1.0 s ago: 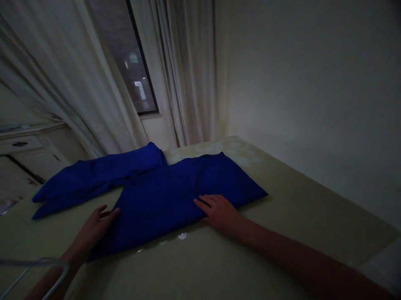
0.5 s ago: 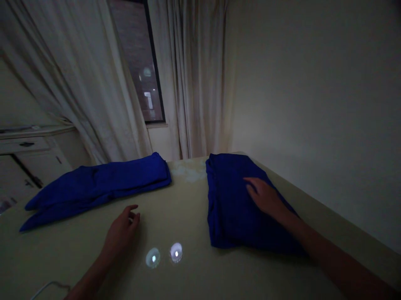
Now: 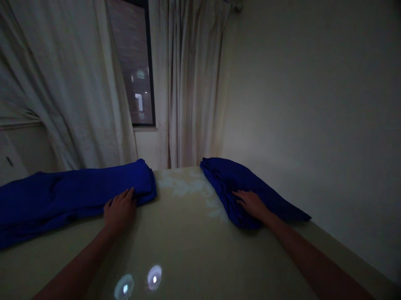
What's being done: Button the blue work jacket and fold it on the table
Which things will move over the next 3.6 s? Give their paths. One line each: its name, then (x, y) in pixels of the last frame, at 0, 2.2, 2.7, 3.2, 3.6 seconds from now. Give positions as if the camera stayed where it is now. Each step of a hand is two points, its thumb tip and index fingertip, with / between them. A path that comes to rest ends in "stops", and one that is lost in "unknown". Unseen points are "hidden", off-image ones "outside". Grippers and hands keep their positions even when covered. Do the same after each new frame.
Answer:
folded blue work trousers: (247, 187) (231, 169) stops
blue work jacket with reflective stripes: (78, 193) hidden outside outside (201, 251)
right hand: (237, 200)/(231, 193) (309, 249)/(284, 225) (266, 271)/(245, 229) (252, 246)/(241, 229) (224, 208)/(227, 197)

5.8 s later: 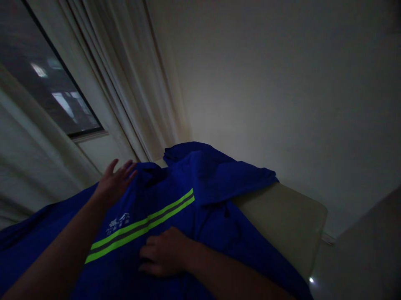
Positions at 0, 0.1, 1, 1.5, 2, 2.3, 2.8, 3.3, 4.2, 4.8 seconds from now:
blue work jacket with reflective stripes: (160, 229) (159, 231) (159, 242) (155, 254) (155, 257) (156, 256) (153, 263) (153, 266) (148, 268) (146, 268)
left hand: (131, 170)/(129, 164) (137, 184)/(136, 180) (141, 209)/(146, 202) (139, 211)/(145, 208) (156, 236)/(157, 242) (153, 234)/(154, 242) (151, 235)/(152, 242) (150, 236)/(153, 243) (156, 244)/(152, 249) (163, 284)/outside
right hand: (136, 277)/(143, 259) (132, 285)/(134, 257) (143, 281)/(142, 247) (164, 291)/(156, 265) (159, 264)/(160, 250) (158, 250)/(158, 249) (155, 248)/(155, 251) (156, 246)/(161, 243) outside outside

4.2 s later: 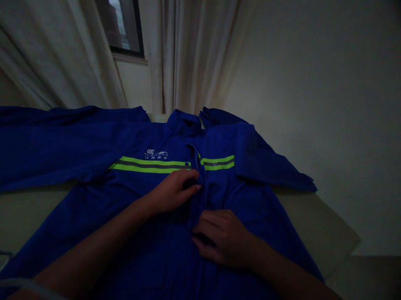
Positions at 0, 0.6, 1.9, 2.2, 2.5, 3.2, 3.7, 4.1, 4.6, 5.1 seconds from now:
blue work jacket with reflective stripes: (188, 200) (188, 199) (186, 212) (186, 222) (183, 232) (183, 237) (166, 267) (169, 256) (171, 253) (168, 261)
left hand: (201, 187)/(194, 188) (206, 219)/(190, 227) (201, 213)/(191, 205) (204, 210)/(191, 204) (192, 206)/(189, 209) (193, 211)/(195, 209) (215, 298)/(213, 216) (203, 286)/(184, 276) (195, 299)/(179, 292) (210, 295)/(186, 282)
right hand: (194, 240)/(194, 238) (197, 240)/(196, 241) (187, 223)/(188, 221) (188, 218)/(189, 216) (191, 221)/(191, 218) (193, 218)/(199, 218) outside/(202, 294) outside outside outside

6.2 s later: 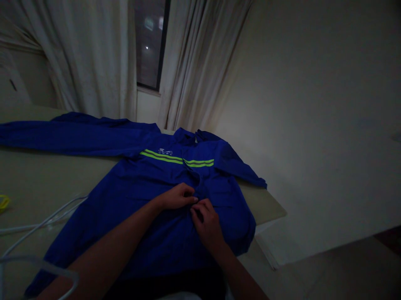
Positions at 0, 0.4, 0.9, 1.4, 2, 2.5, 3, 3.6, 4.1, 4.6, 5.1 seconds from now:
blue work jacket with reflective stripes: (175, 192) (174, 192) (175, 192) (175, 191) (176, 191) (176, 191) (176, 191) (176, 192) (178, 191) (183, 187) (182, 180)
left hand: (199, 201)/(186, 200) (200, 200)/(185, 201) (201, 199)/(186, 200) (199, 199)/(186, 200) (198, 199)/(188, 200) (200, 200)/(189, 201) (192, 205)/(184, 204) (194, 202)/(186, 202) (203, 204)/(193, 206) (176, 175)/(172, 165) (173, 164)/(168, 165)
right hand: (193, 210)/(190, 211) (194, 209)/(191, 210) (195, 208)/(191, 208) (193, 210)/(191, 210) (194, 209)/(190, 211) (194, 210)/(191, 210) (193, 210)/(191, 212) (193, 208)/(191, 209) (198, 207)/(202, 206) (235, 200)/(235, 194) (186, 180)/(187, 165)

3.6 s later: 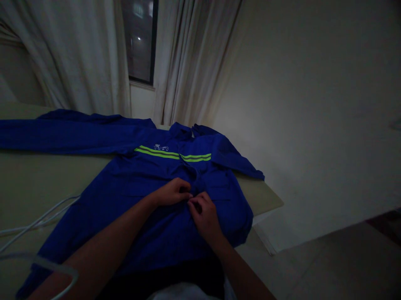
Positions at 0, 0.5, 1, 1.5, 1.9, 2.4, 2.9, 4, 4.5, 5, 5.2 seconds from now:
blue work jacket with reflective stripes: (172, 187) (174, 186) (180, 182) (179, 175) (181, 168) (187, 160) (189, 156) (177, 170) (179, 168) stops
left hand: (191, 196)/(183, 197) (200, 198)/(190, 201) (172, 170)/(169, 161) (169, 159)/(164, 160) (179, 133)/(176, 124) unknown
right hand: (190, 203)/(188, 204) (194, 201)/(199, 200) (232, 193)/(232, 187) (182, 175)/(184, 160) (180, 175)/(183, 156) (180, 172)/(183, 156) (184, 169)/(185, 154) (180, 168)/(183, 156) (184, 159)/(185, 157) (191, 157)/(189, 154) (189, 160)/(188, 157)

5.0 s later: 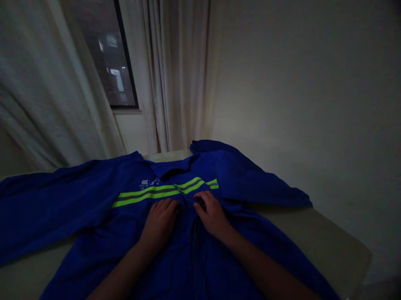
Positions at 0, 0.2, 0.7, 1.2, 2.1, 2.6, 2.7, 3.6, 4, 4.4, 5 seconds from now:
right hand: (196, 204)/(191, 200) (194, 209)/(192, 205) (192, 211)/(187, 206) (190, 208)/(185, 204) (185, 210)/(180, 208) (183, 207)/(178, 208) (183, 207)/(180, 206) (182, 208)/(177, 206) (181, 212)/(177, 206) (179, 212)/(179, 204) (185, 206)/(182, 205)

